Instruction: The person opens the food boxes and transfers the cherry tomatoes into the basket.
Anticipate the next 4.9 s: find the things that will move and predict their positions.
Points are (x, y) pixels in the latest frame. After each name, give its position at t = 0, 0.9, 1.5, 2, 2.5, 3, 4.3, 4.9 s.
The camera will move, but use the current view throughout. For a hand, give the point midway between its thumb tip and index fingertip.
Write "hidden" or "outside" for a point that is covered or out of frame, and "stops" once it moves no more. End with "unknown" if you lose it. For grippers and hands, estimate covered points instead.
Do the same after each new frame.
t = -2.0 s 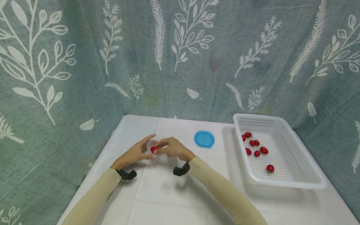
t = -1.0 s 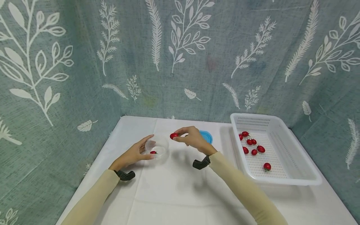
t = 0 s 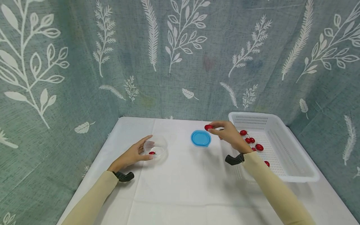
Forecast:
red cherry tomato: (209, 128) (239, 129) (245, 132) (250, 134) (244, 146) stops
right hand: (201, 128) (232, 130) (238, 133) (243, 134) (241, 131) (223, 126) (161, 142) (149, 149)

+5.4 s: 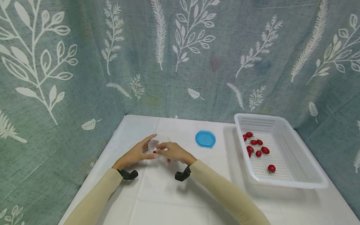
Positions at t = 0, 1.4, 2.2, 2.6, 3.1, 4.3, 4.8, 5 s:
red cherry tomato: (155, 152) (156, 151) (155, 151) (156, 150) (160, 147) (200, 132) (223, 129) (233, 128)
right hand: (150, 150) (149, 151) (147, 151) (149, 151) (153, 149) (192, 133) (215, 130) (224, 129)

